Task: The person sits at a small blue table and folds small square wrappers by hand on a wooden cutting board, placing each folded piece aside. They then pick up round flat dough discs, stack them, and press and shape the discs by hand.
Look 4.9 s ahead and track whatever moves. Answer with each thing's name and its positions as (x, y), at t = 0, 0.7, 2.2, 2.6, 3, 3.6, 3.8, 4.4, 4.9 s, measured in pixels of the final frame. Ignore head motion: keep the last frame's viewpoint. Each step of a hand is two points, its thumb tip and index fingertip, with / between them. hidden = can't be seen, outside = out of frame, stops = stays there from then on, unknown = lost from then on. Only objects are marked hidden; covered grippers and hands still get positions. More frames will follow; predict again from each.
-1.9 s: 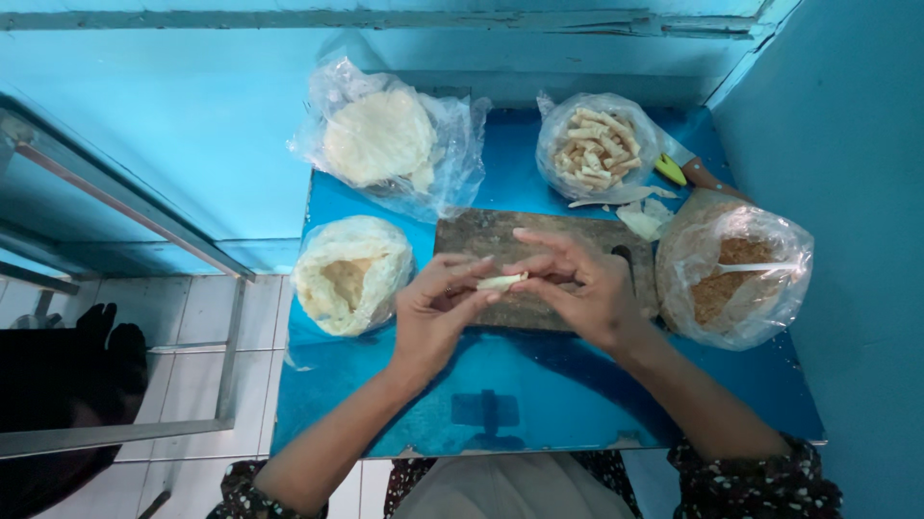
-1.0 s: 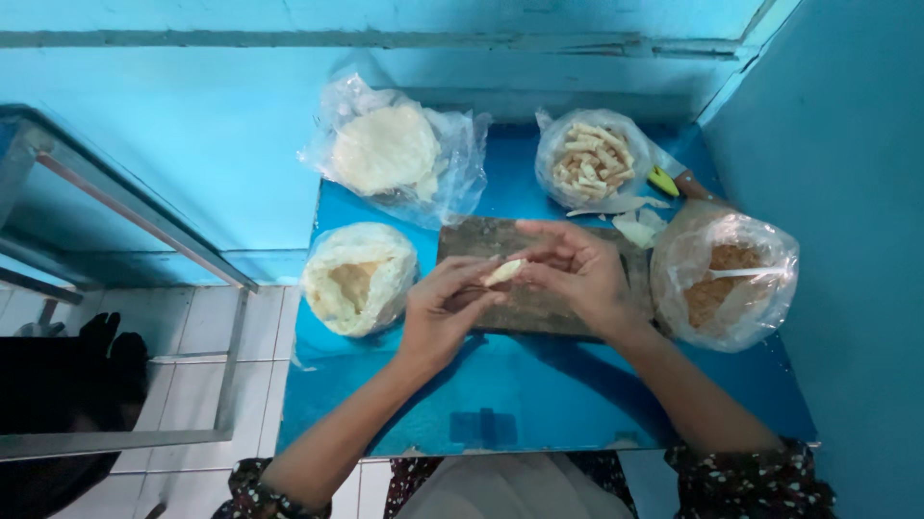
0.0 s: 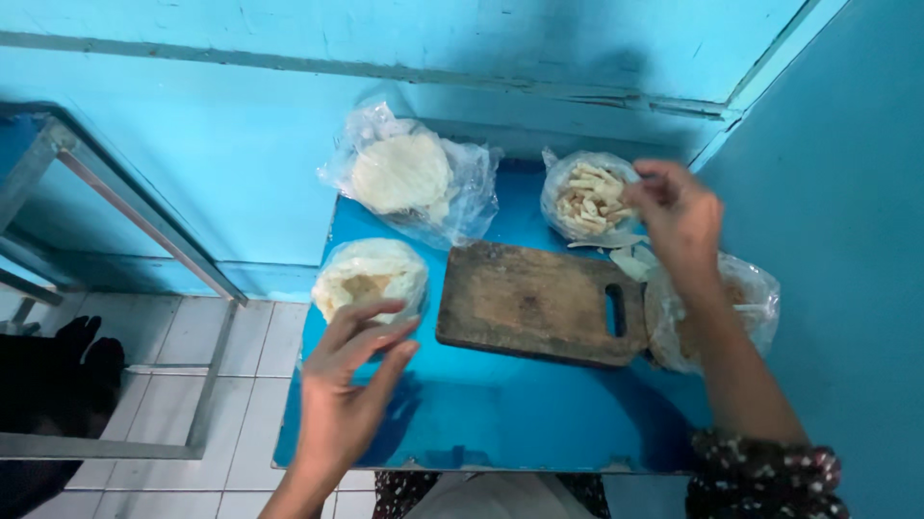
torn wrapper scrap: (628, 264) hidden (610, 270) (637, 251) stops
left hand: (410, 347)/(411, 319) (310, 346)/(283, 329) (593, 303)/(593, 280) (513, 326)/(499, 324) (372, 307)/(353, 287) (302, 300)/(286, 276) (291, 325)/(277, 301) (337, 311)/(295, 274) (338, 211)/(338, 205)
right hand: (626, 191)/(639, 164) (526, 224)/(520, 208) (643, 279)/(628, 275) (658, 254)/(646, 239) (597, 274)/(559, 245) (432, 176)/(407, 160) (373, 185)/(368, 154) (380, 190)/(370, 173) (375, 143)/(365, 137)

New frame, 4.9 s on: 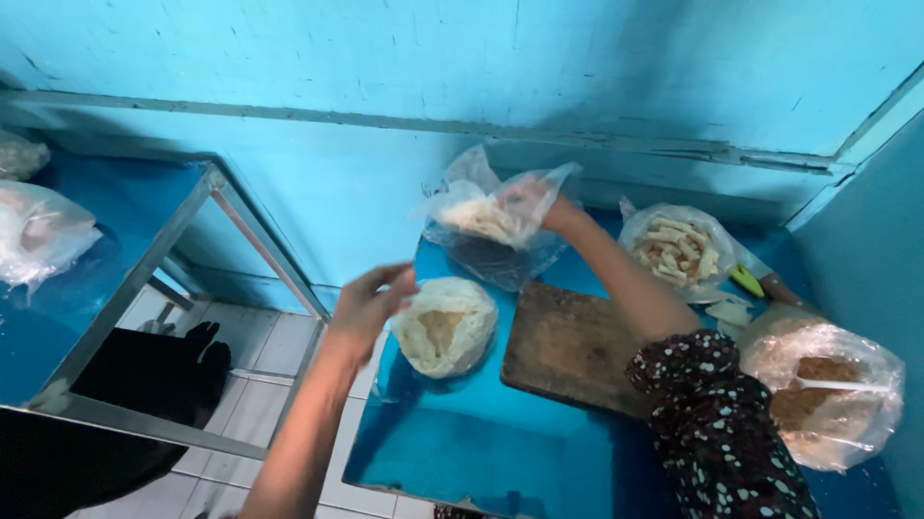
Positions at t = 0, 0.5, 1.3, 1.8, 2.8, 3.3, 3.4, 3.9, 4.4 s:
clear plastic bag of round wrappers: (491, 219) (495, 228) (487, 207) (510, 227) (500, 246) stops
stack of round wrappers: hidden (487, 228) (529, 309) (693, 336) outside outside outside (648, 378) (644, 304)
wooden cutting board: (592, 353) (592, 353) (592, 353) (592, 353) (654, 332) (733, 296) (689, 250) (594, 216) (607, 224)
left hand: (418, 264)/(419, 257) (478, 173)/(507, 195) (467, 175)/(471, 181) (545, 242)/(534, 215) (777, 324)/(740, 297) (866, 218)/(835, 216) (794, 153)/(762, 150) (605, 95)/(591, 113) (629, 140)/(635, 154)
right hand: (456, 205)/(448, 198) (450, 184)/(451, 193) (551, 282)/(535, 263) (723, 329)/(697, 301) outside outside/(914, 453) outside/(742, 498) (642, 372)/(639, 333) (631, 287)/(646, 242)

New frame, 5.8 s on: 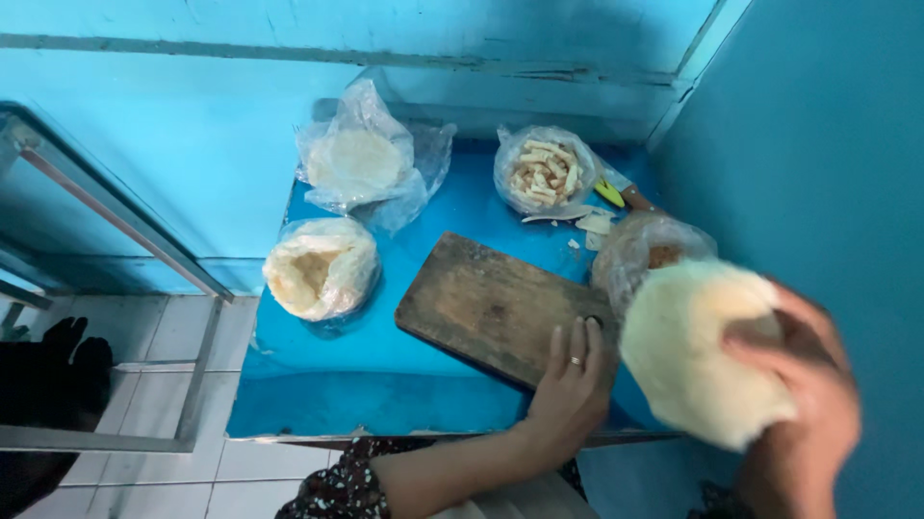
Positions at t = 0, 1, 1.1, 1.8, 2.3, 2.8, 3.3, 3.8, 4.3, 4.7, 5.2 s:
stack of round wrappers: (705, 350) (538, 255) (578, 220) (543, 245) (527, 182) (444, 303) (462, 315) (442, 337) (388, 324) (329, 368) (322, 368)
wooden cutting board: (505, 314) (491, 294) (490, 295) (488, 301) (488, 310) (498, 305) stops
thin torn round wrapper: hidden hidden hidden hidden hidden hidden hidden (451, 324) (419, 302) (499, 292) (502, 292)
left hand: (598, 380)/(600, 340) (569, 424)/(570, 351) (496, 407)/(488, 363) (422, 354)/(443, 225) (394, 274)/(403, 233) (371, 280)/(450, 263) (478, 333)/(498, 320) (403, 320)/(443, 305) (339, 304)/(385, 285) (313, 329)/(289, 314) (489, 302)/(490, 253)
right hand: (741, 366)/(735, 353) (539, 237)/(530, 207) (571, 212)/(566, 184) (547, 251)/(548, 216) (540, 238)/(533, 215) (467, 362)/(452, 317) (484, 326)/(477, 305) (469, 285)/(465, 280) (459, 276)/(455, 272) (497, 266)/(498, 267) (531, 246)/(520, 248)

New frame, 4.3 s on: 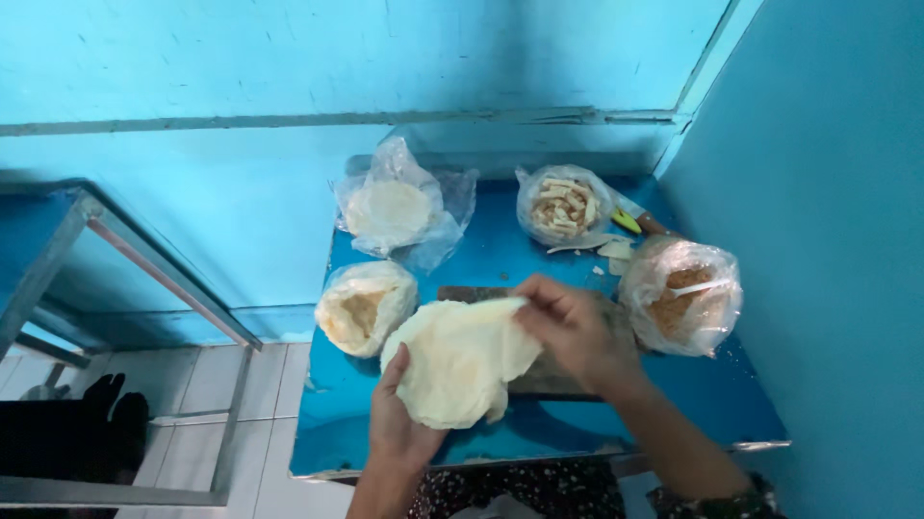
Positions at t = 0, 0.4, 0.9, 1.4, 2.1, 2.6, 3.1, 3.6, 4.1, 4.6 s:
stack of round wrappers: (445, 366) (389, 414) stops
wooden cutting board: (537, 343) (537, 343) (537, 343) (537, 343) (537, 343) (537, 343) (537, 343) (541, 343) (532, 327) (533, 322)
thin torn round wrapper: (479, 343) (551, 334) (575, 346) (536, 351) (549, 326) (534, 336) (529, 337) (521, 333) (511, 318) (510, 325)
left hand: (400, 349)/(439, 329) (373, 376)/(349, 363) (550, 338)/(542, 292) (501, 303)/(505, 288) (506, 349)/(511, 337) (499, 389)/(506, 369) (496, 396)/(500, 378) (507, 410)/(503, 377) (500, 389)/(495, 357) (497, 377)/(489, 365)
right hand: (516, 315)/(511, 311) (551, 304)/(550, 305) (582, 283)/(571, 285) (554, 317)/(557, 330) (565, 317)/(562, 299) (554, 327)/(541, 311) (542, 332)/(541, 305) (580, 379)/(556, 315) (582, 378)/(539, 315) (542, 384)/(542, 362)

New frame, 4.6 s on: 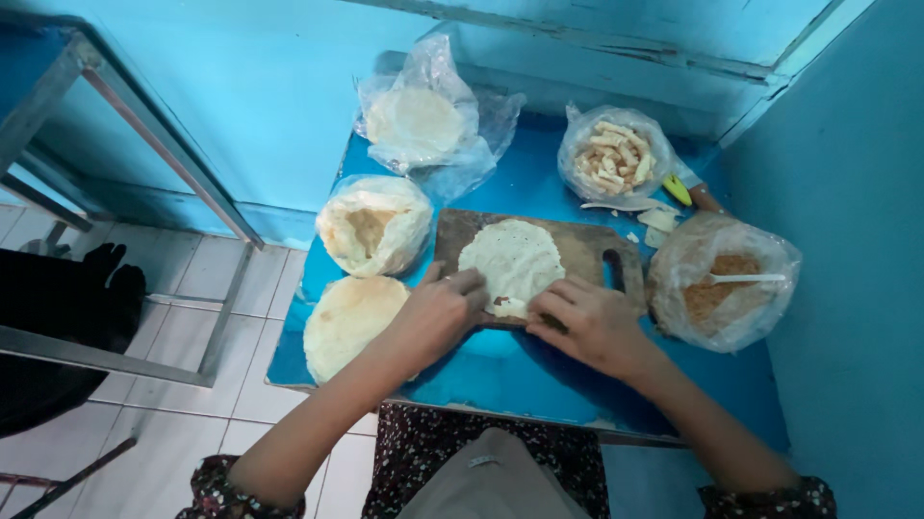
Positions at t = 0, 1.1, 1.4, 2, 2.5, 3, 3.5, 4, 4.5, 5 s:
thin round wrapper: hidden hidden hidden (365, 289) (509, 306) (525, 212) (512, 262) (514, 268) stops
left hand: (485, 319)/(480, 306) (483, 293)/(483, 272) (315, 326)/(312, 296) (396, 395)/(380, 373) (447, 293)/(459, 251) (494, 221)/(499, 216) (484, 308)/(494, 291) (495, 325)/(493, 302) (500, 338)/(499, 300) (470, 249)/(458, 243)
right hand: (530, 336)/(536, 314) (589, 278)/(580, 268) (517, 301)/(515, 282) (392, 281)/(391, 279) (508, 266)/(498, 257) (561, 235)/(547, 218) (536, 303)/(533, 290) (543, 318)/(539, 300) (559, 300)/(563, 293) (562, 292)/(561, 281)

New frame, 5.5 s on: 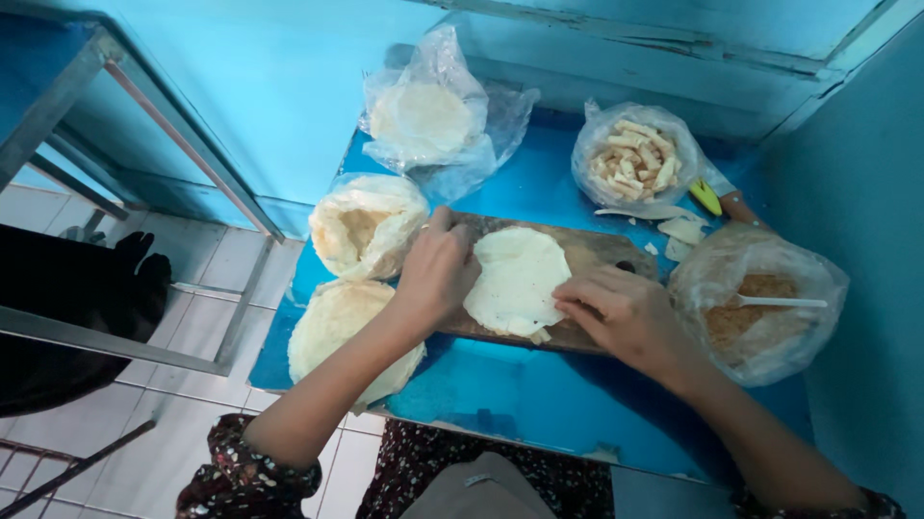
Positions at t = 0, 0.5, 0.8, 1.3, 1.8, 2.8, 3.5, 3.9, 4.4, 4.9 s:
left hand: (466, 256)/(464, 250) (469, 260)/(473, 244) (378, 283)/(378, 242) (230, 411)/(220, 386) (311, 408)/(293, 385) (347, 403)/(348, 387) (360, 413)/(357, 401) (363, 421)/(359, 406) (361, 423)/(360, 408) (365, 407)/(353, 393)
right hand: (561, 307)/(561, 294) (585, 297)/(580, 283) (556, 287)/(550, 271) (364, 377)/(366, 367) (364, 349)/(365, 338) (382, 379)/(382, 367) (375, 370)/(376, 365) (368, 404)/(373, 380) (369, 383)/(373, 374) (364, 349)/(374, 338)

